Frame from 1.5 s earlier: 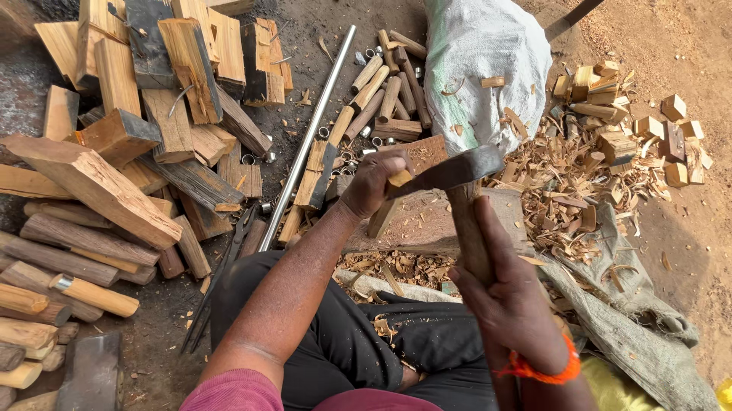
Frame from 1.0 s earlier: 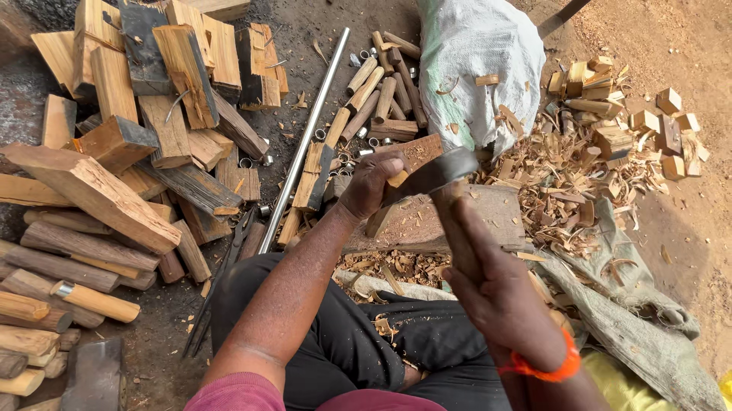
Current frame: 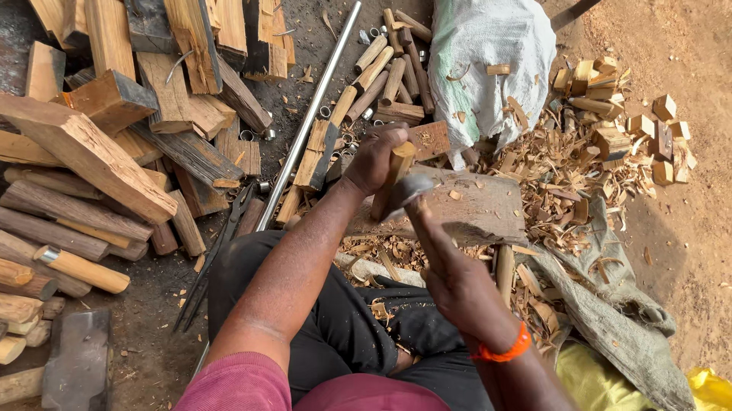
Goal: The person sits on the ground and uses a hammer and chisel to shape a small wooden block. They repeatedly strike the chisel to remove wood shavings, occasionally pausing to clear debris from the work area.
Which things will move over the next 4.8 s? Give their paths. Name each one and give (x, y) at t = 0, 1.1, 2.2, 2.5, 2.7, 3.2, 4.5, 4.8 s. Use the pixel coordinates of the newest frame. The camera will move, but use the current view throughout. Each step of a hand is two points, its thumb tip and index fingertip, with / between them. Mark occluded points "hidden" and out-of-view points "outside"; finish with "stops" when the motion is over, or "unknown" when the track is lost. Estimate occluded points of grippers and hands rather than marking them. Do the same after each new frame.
steel adze hammer with wooden handle: (416, 212) (442, 197) (471, 213) (426, 218) (433, 211) (440, 188) (588, 189) (450, 195)
left hand: (403, 134)/(409, 154) (397, 127)/(408, 148) (395, 124)/(405, 141) (396, 115)/(407, 139) (392, 108)/(407, 136) (400, 124)/(411, 145) (402, 130)/(410, 152) (399, 121)/(407, 143)
right hand: (427, 271)/(428, 205) (437, 264)/(454, 199) (455, 284)/(487, 219) (428, 276)/(440, 217) (435, 273)/(451, 211) (437, 260)/(453, 187) (527, 270)/(616, 201) (441, 263)/(463, 197)

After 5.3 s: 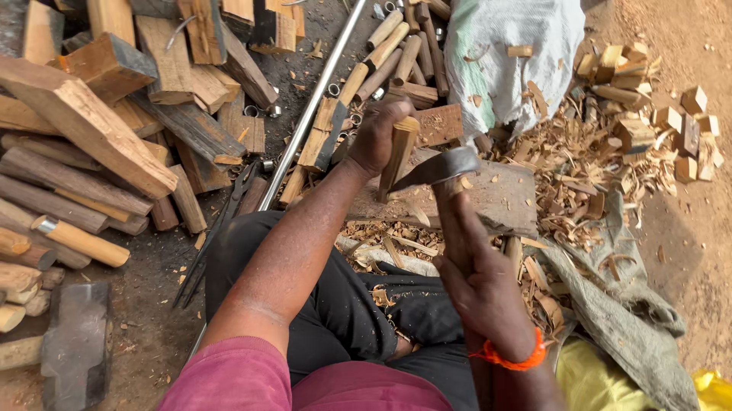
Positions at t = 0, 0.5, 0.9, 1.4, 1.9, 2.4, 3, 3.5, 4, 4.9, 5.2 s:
steel adze hammer with wooden handle: (447, 192) (437, 205) (617, 188) (670, 197) (645, 209) (584, 212) (468, 193) (424, 202) (427, 213) (526, 177) (466, 183)
small faceted wooden block: (397, 158) (395, 147) (400, 172) (401, 171) (402, 170) (404, 170) (402, 161) (397, 159) (397, 164) (399, 169) (401, 171)
left hand: (401, 106)/(408, 127) (398, 91)/(410, 119) (412, 121)/(421, 144) (413, 125)/(417, 144) (413, 122)/(416, 142) (415, 119)/(413, 142) (410, 111)/(412, 134) (406, 106)/(412, 126) (407, 105)/(415, 121) (417, 121)/(422, 146) (415, 121)/(424, 144)
right hand: (440, 268)/(463, 205) (434, 270)/(453, 213) (538, 272)/(639, 195) (566, 281)/(712, 203) (550, 282)/(673, 212) (512, 283)/(599, 214) (440, 252)/(471, 174) (423, 261)/(429, 191) (429, 272)/(440, 211) (489, 263)/(543, 187) (482, 261)/(539, 184)

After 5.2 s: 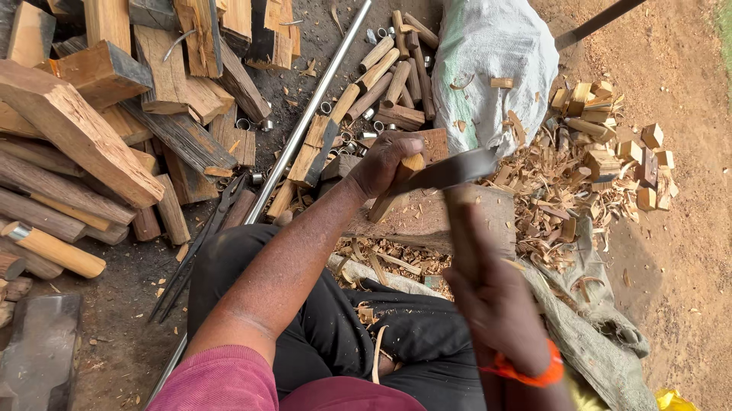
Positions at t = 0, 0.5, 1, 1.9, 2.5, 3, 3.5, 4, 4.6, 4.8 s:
steel adze hammer with wooden handle: (461, 201) (433, 207) (428, 211) (430, 217) (432, 225) (440, 229) (606, 213) (581, 212) (463, 196) (456, 207)
small faceted wooden block: (396, 186) (395, 181) (396, 174) (389, 181) (401, 185) (398, 172) (394, 177) (397, 180) (398, 178) (400, 170)
left hand: (412, 138)/(418, 160) (415, 144)/(418, 151) (411, 133)/(416, 155) (396, 141)/(403, 164) (416, 127)/(422, 152) (401, 110)/(416, 141) (407, 133)/(416, 153) (408, 133)/(416, 155) (405, 130)/(412, 150) (407, 131)/(411, 144)
right hand: (475, 277)/(531, 205) (451, 277)/(482, 209) (444, 276)/(470, 213) (429, 287)/(451, 220) (428, 285)/(447, 221) (429, 286)/(451, 229) (540, 304)/(653, 243) (526, 284)/(628, 225) (448, 264)/(476, 194) (447, 285)/(473, 221)

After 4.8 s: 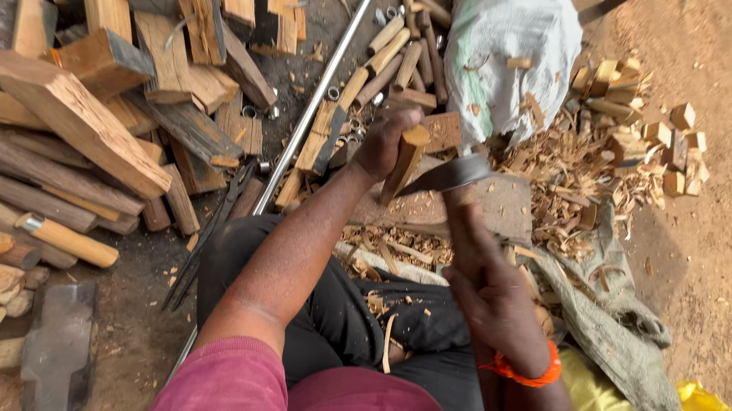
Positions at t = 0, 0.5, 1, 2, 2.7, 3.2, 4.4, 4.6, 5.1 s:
steel adze hammer with wooden handle: (460, 201) (499, 194) (565, 184) (520, 196) (427, 214) (636, 206) (449, 200) (578, 208) (524, 216)
left hand: (408, 124)/(414, 137) (405, 118)/(411, 134) (403, 121)/(408, 143) (397, 109)/(405, 131) (406, 103)/(399, 130) (411, 133)/(418, 149) (410, 121)/(412, 142) (412, 123)/(410, 143) (408, 118)/(413, 135)
right hand: (453, 281)/(478, 214) (477, 272)/(518, 205) (519, 273)/(600, 199) (487, 282)/(542, 214) (426, 274)/(442, 212) (547, 281)/(683, 209) (442, 262)/(469, 192) (518, 287)/(604, 219) (492, 286)/(555, 218)

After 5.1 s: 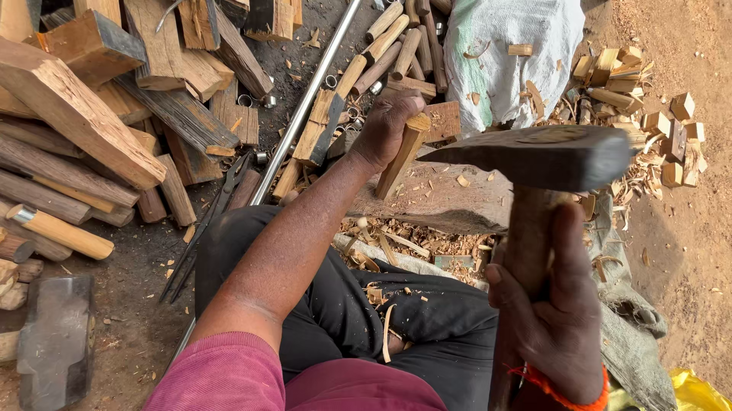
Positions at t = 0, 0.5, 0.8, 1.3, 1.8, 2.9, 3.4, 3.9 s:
steel adze hammer with wooden handle: (534, 208) (524, 206) (442, 206) (505, 195) (590, 189) (535, 213) (511, 200) (487, 200)
right hand: (497, 278)/(566, 211) (488, 274)/(548, 206) (433, 265)/(457, 211) (477, 269)/(519, 198) (527, 271)/(629, 192) (484, 276)/(557, 201) (471, 266)/(526, 200) (454, 260)/(498, 186)

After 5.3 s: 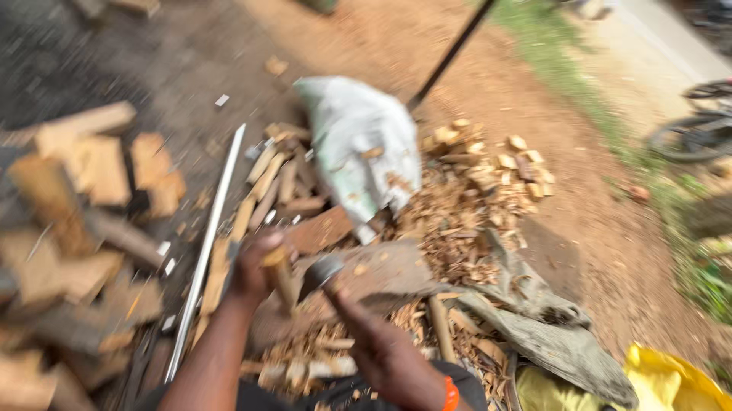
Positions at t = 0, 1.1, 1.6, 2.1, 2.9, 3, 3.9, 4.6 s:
steel adze hammer with wooden handle: (336, 290) (327, 302) (327, 305) (329, 296) (333, 300) (332, 301) (397, 262) (332, 275)
left hand: (276, 230)/(289, 237) (248, 227)/(267, 245) (246, 226)/(265, 244) (256, 220)/(273, 235) (279, 223)/(297, 241) (277, 224)/(291, 240) (282, 236)/(298, 249) (285, 240)/(300, 249)
right hand: (358, 346)/(336, 288) (343, 345)/(335, 305) (355, 351)/(334, 305) (344, 354)/(336, 295) (345, 354)/(342, 295) (347, 353)/(343, 298) (394, 335)/(411, 256) (351, 335)/(343, 263)

